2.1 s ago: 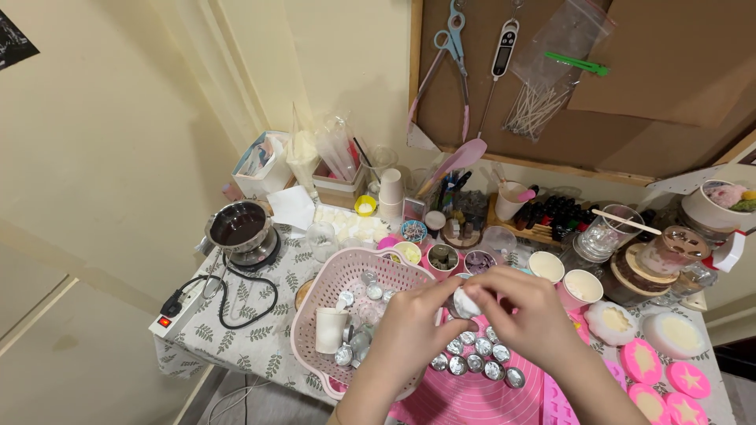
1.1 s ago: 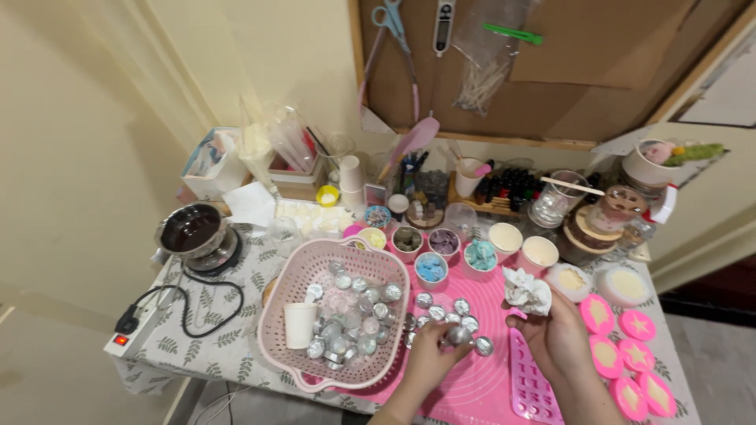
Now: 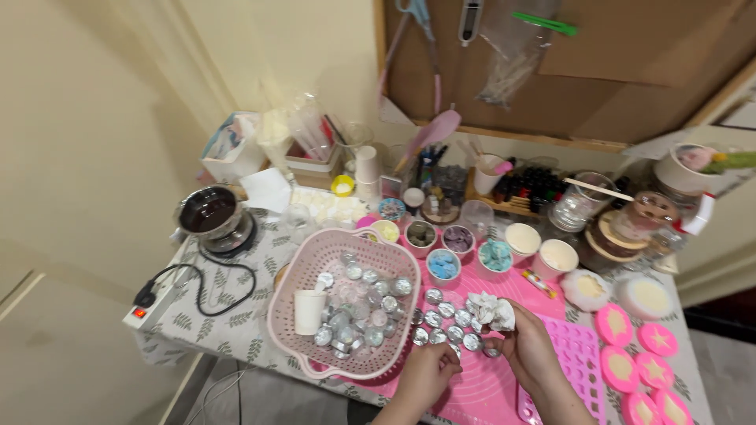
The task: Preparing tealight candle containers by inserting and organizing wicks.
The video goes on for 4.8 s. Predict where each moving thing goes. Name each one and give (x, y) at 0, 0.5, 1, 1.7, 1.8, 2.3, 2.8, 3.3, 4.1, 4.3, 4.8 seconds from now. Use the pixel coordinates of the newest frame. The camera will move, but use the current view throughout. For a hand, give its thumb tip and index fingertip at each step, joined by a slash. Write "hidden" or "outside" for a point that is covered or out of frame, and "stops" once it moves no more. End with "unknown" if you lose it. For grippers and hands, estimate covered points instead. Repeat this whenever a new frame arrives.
crumpled white tissue: (490, 312) (439, 302) (441, 301) (439, 309) (438, 309) (418, 297) (398, 292) (384, 299) (397, 293) (399, 295) (405, 296)
left hand: (455, 367)/(452, 363) (376, 310)/(368, 297) (371, 304)/(367, 302) (382, 320)/(375, 305) (381, 323)/(375, 307) (386, 289)/(383, 281) (390, 293)/(389, 278) (378, 290)/(382, 275) (382, 298)/(380, 279) (387, 298)/(387, 278) (401, 307)/(392, 274)
right hand: (508, 306)/(489, 301) (452, 294)/(435, 294) (452, 294)/(436, 296) (452, 302)/(439, 302) (449, 302)/(436, 302) (436, 293)/(428, 298) (404, 295)/(411, 284) (394, 305)/(394, 294) (404, 298)/(404, 286) (404, 296)/(405, 282) (415, 294)/(407, 294)

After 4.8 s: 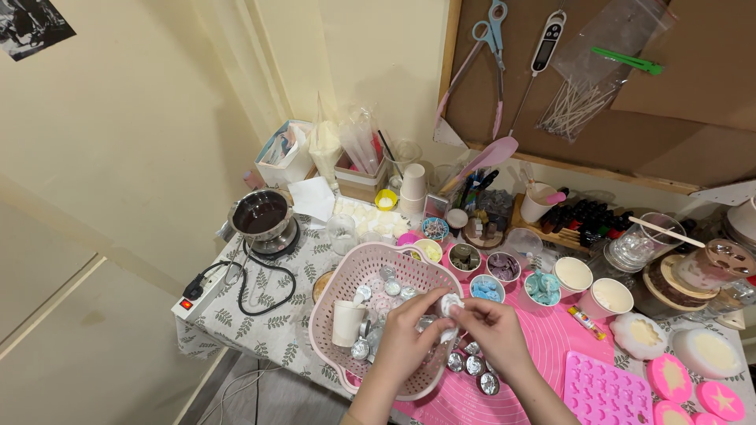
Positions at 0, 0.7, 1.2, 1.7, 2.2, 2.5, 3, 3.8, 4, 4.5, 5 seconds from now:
crumpled white tissue: (450, 311) (450, 319) (454, 313) (448, 331) (452, 326) (464, 317) (457, 323) (468, 327) (460, 331) (460, 322) (473, 314)
aluminum tealight cup: (446, 307) (449, 308) (447, 306) (445, 310) (448, 311) (457, 293) (454, 302) (463, 306) (450, 308) (436, 312) (455, 316)
left hand: (454, 322)/(446, 288) (451, 321)/(450, 294) (448, 323)/(443, 284) (441, 308)/(438, 310) (451, 310)/(448, 300) (456, 307)/(455, 283) (455, 300)/(448, 300) (461, 319)/(454, 294) (453, 315)/(448, 316) (436, 315)/(441, 332) (445, 311)/(456, 328)
right hand: (461, 309)/(452, 309) (455, 318)/(454, 309) (457, 318)/(456, 295) (448, 322)/(451, 314) (456, 320)/(455, 314) (469, 302)/(465, 293) (458, 311)/(457, 299) (474, 310)/(466, 301) (463, 317)/(461, 305) (470, 317)/(466, 310) (478, 312)/(473, 303)

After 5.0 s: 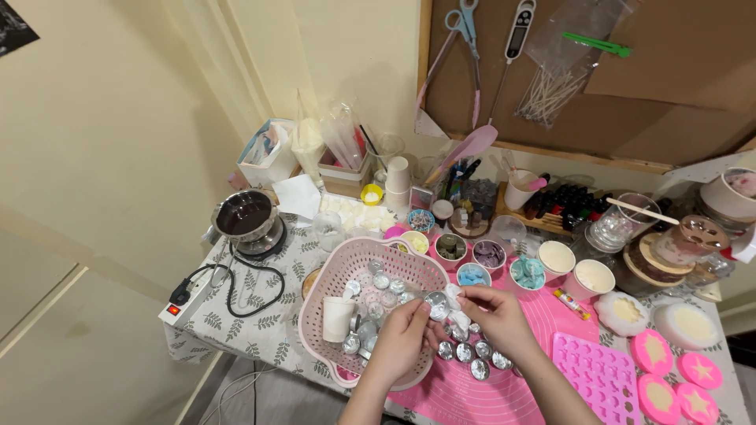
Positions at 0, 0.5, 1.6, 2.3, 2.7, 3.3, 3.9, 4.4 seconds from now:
crumpled white tissue: (456, 306) (522, 345) (597, 266) hidden hidden hidden hidden hidden
aluminum tealight cup: (437, 308) (493, 371) (497, 371) hidden hidden hidden hidden hidden
steel melting pot with wire handle: (246, 216) (246, 216) (246, 216) (246, 216) (246, 216) (246, 216) (228, 220) (217, 219)
left hand: (427, 305)/(439, 320) (489, 363)/(492, 377) (443, 389)/(447, 401) (317, 342)/(342, 348) (307, 366)/(323, 370) (267, 308)/(285, 312) (242, 277)/(269, 283) (227, 271)/(256, 274)
right hand: (461, 303)/(456, 295) (533, 342)/(527, 336) (610, 273)/(609, 272) (525, 300)/(531, 293) (333, 300)/(347, 302) (302, 288)/(331, 292) (278, 268)/(315, 268) (289, 258)/(310, 263)

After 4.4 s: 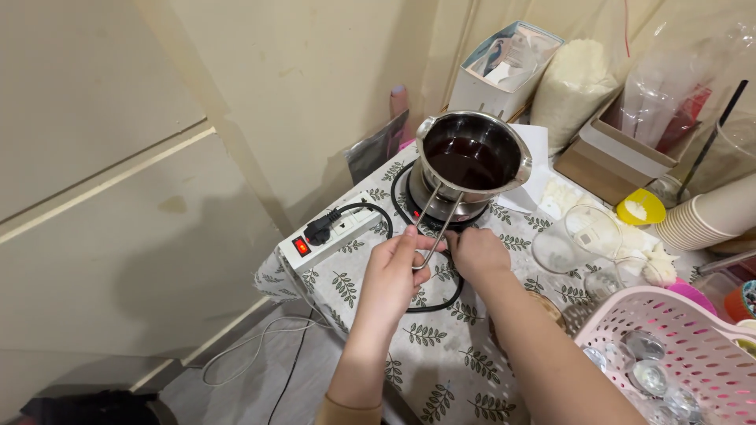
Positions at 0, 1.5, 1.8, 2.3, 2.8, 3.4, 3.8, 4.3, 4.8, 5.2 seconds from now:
steel melting pot with wire handle: (472, 155) (481, 162) (480, 162) (480, 159) (477, 157) (478, 162) (476, 159) (479, 159) (483, 168) (489, 215)
left hand: (412, 229)/(442, 250) (412, 242)/(442, 261) (411, 239)/(440, 261) (411, 240)/(440, 260) (407, 242)/(436, 261) (400, 246)/(426, 264) (402, 245)/(430, 261) (406, 243)/(433, 262) (403, 250)/(429, 271) (395, 309)/(410, 318)
right hand: (448, 232)/(465, 250) (435, 241)/(473, 258) (441, 245)/(473, 256) (432, 243)/(473, 256) (428, 242)/(470, 255) (440, 243)/(471, 260) (449, 240)/(470, 255) (445, 242)/(472, 258) (447, 252)/(474, 268) (496, 320)/(496, 307)

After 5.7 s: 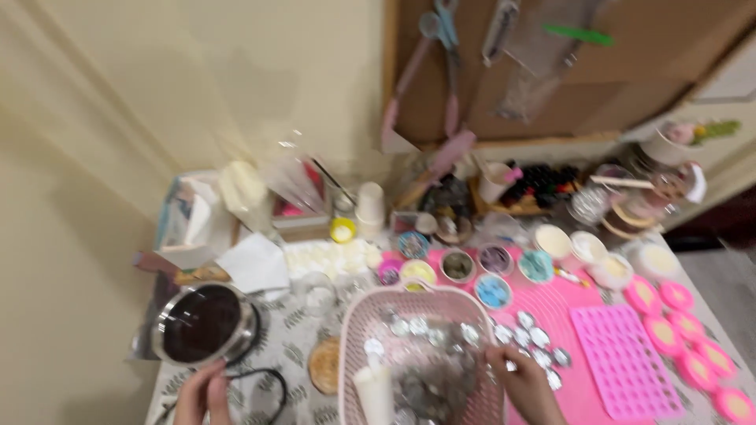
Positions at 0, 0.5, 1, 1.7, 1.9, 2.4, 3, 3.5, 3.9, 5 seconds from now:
crumpled white tissue: hidden (592, 251) (592, 251) (592, 251) (592, 251) (592, 251) (592, 251) (592, 251) (585, 258) (494, 316)
clear plastic tealight cup: hidden hidden hidden hidden hidden hidden hidden hidden (379, 342) (435, 329)
left hand: (230, 404)/(238, 389) (413, 336)/(406, 357) (452, 334)/(457, 336) (453, 359)/(469, 345) (465, 373)/(479, 361) (352, 302)/(359, 291) (384, 377)/(376, 348) (365, 355)/(375, 341) (372, 354)/(386, 331) (436, 352)/(443, 307)
right hand: (490, 362)/(485, 363) (483, 340)/(479, 352) (473, 339)/(470, 350) (469, 348)/(468, 350) (455, 366)/(455, 356) (469, 323)/(460, 310) (480, 345)/(496, 361) (529, 333)/(533, 339) (570, 273)/(581, 261) (447, 334)/(443, 324)

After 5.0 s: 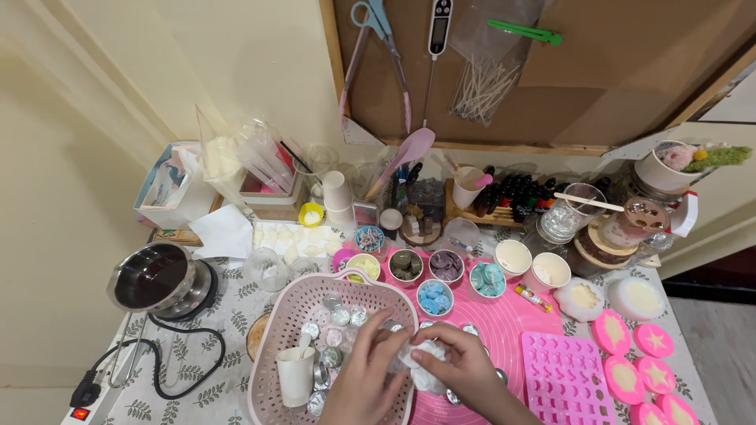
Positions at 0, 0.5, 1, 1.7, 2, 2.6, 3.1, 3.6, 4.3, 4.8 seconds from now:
crumpled white tissue: (425, 365) (419, 373) (428, 367) (436, 365) (436, 355) (442, 360) (432, 362) (428, 362) (436, 359) (436, 341)
clear plastic tealight cup: (402, 353) (407, 365) (409, 362) (416, 359) (414, 355) (411, 351) (412, 354) (411, 354) (415, 356) (413, 340)
left hand: (405, 376)/(408, 330) (418, 391)/(418, 340) (415, 382)/(406, 344) (417, 376)/(412, 340) (418, 368)/(408, 338) (410, 355)/(414, 346) (415, 370)/(412, 337) (419, 362)/(408, 351) (421, 367)/(410, 341) (418, 354)/(412, 324)
right hand: (417, 354)/(413, 344) (413, 367)/(401, 355) (415, 364)/(406, 364) (419, 360)/(414, 359) (425, 361)/(420, 334) (420, 361)/(422, 335) (422, 360)/(417, 361) (420, 364)/(417, 342) (425, 365)/(423, 345) (422, 340)/(416, 336)

